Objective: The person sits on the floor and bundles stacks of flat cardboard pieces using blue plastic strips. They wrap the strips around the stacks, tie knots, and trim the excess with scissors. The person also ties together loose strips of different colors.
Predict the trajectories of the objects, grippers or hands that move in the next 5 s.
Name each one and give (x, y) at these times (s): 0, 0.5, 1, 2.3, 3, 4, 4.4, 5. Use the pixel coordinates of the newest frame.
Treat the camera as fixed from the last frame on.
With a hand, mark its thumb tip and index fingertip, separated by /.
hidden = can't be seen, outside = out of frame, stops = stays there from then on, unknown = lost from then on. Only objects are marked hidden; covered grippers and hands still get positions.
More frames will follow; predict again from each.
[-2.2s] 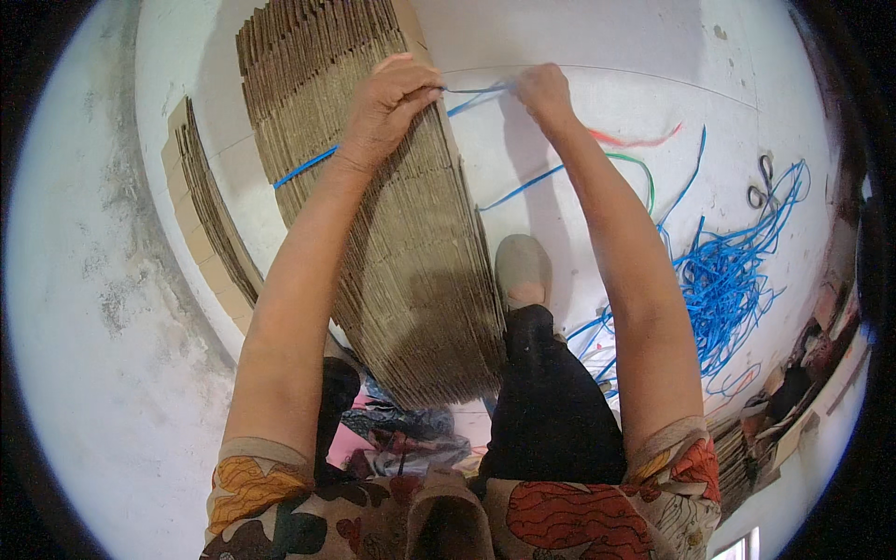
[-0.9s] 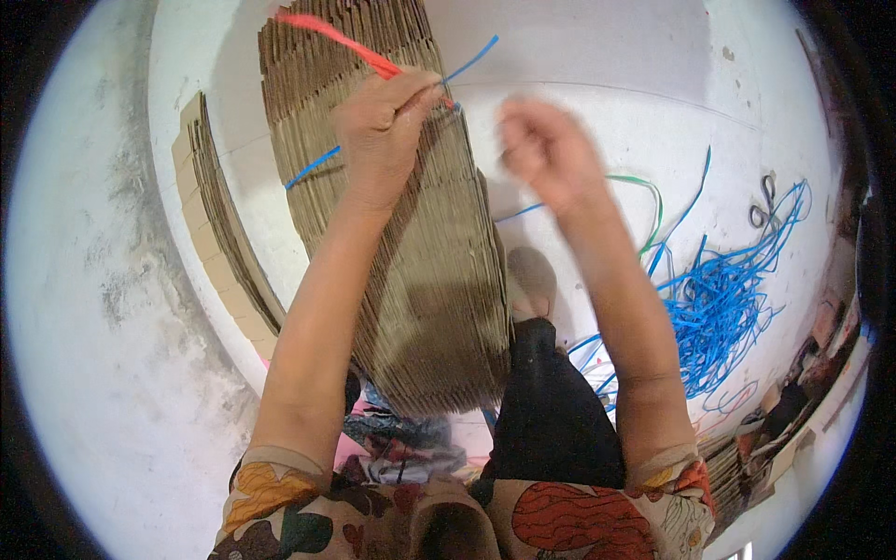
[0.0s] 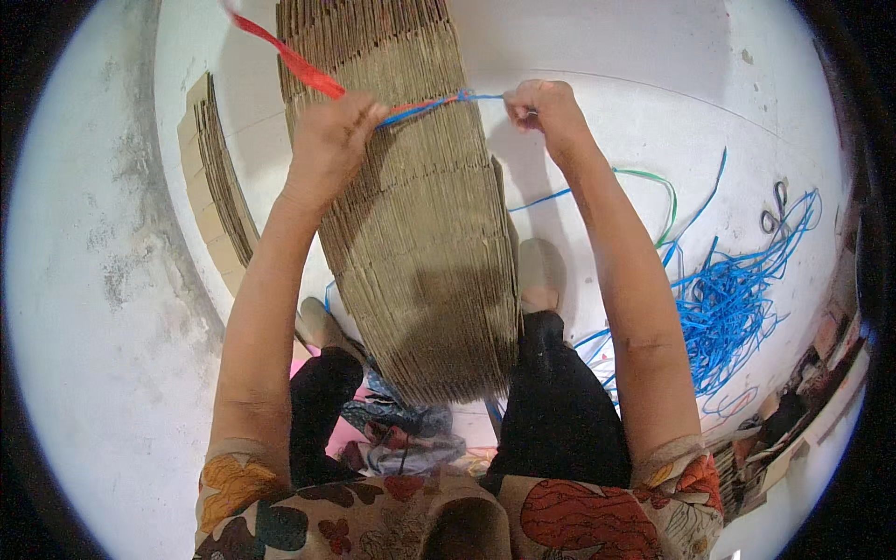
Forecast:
blue plastic strip with red end: (441, 102) (447, 100) (433, 105) (433, 109) (442, 99) (458, 93) (446, 93) (446, 89)
left hand: (381, 103)/(365, 121) (400, 58)/(387, 96) (396, 69)/(390, 104) (368, 64)/(363, 101) outside/(484, 8) (457, 91)/(449, 85) (455, 74)/(455, 74) (429, 88)/(417, 82)
right hand: (515, 92)/(519, 110) (486, 38)/(505, 62) (522, 119)/(534, 99) (469, 52)/(484, 76) (472, 71)/(464, 79) (474, 89)/(471, 78) (462, 80)/(478, 74) (509, 54)/(511, 84)

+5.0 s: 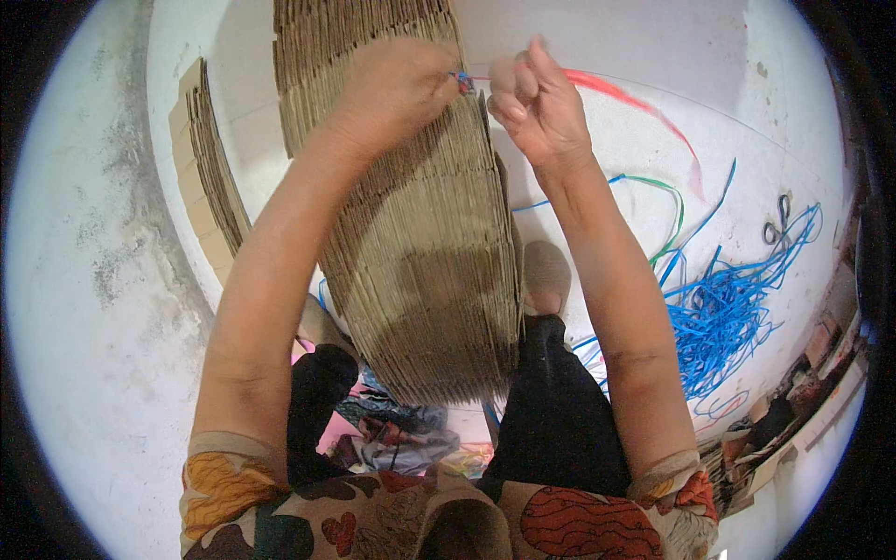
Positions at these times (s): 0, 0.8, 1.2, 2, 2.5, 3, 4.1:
large stack of flat cardboard pieces: (406, 196) (406, 196) (384, 242) (393, 227) (420, 216) stops
blue plastic strip with red end: (461, 83) (447, 96) (421, 95) stops
blue plastic strip with green end: (540, 204) (540, 204) (540, 204) (331, 250) (375, 258) (528, 294) (514, 231)
left hand: (444, 81)/(431, 74) (365, 60)/(375, 55) (353, 276)/(359, 282) (331, 229)/(336, 238) (361, 317)/(359, 300) (465, 318)/(480, 293) (479, 232)/(497, 212)
right hand: (533, 50)/(533, 83) (565, 59)/(547, 70) (447, 343)/(418, 311) (398, 329)/(396, 312) (390, 319)/(387, 306) (528, 284)/(542, 262) (552, 220)/(550, 234)

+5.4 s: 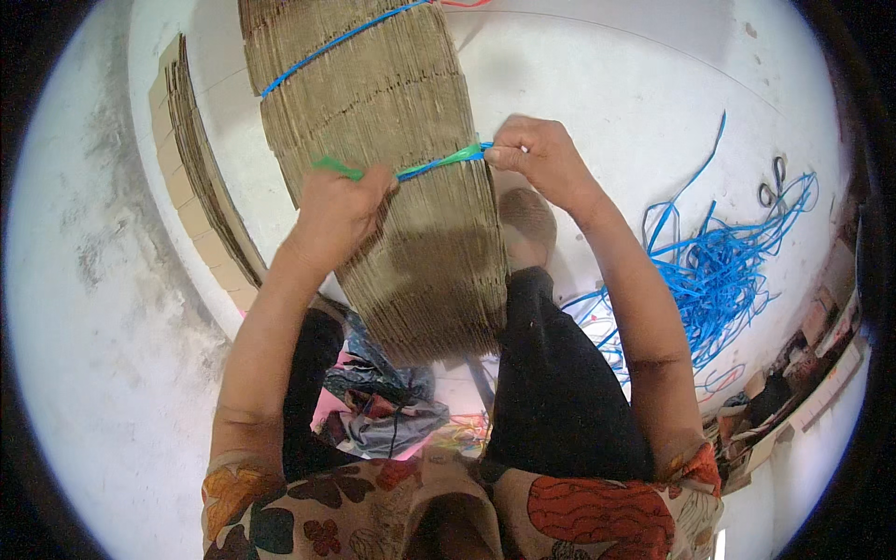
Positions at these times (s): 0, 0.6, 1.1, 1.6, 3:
blue plastic strip with green end: (445, 160) (445, 162) (444, 158) (453, 158) (473, 140)
left hand: (382, 184)/(374, 183) (409, 146)/(390, 183) (407, 148)/(392, 182) (540, 88)/(523, 86) (467, 143)/(465, 149)
right hand: (491, 155)/(505, 158) (487, 88)/(503, 116) (502, 91)/(504, 120) (488, 127)/(480, 131) (481, 144)/(480, 113)

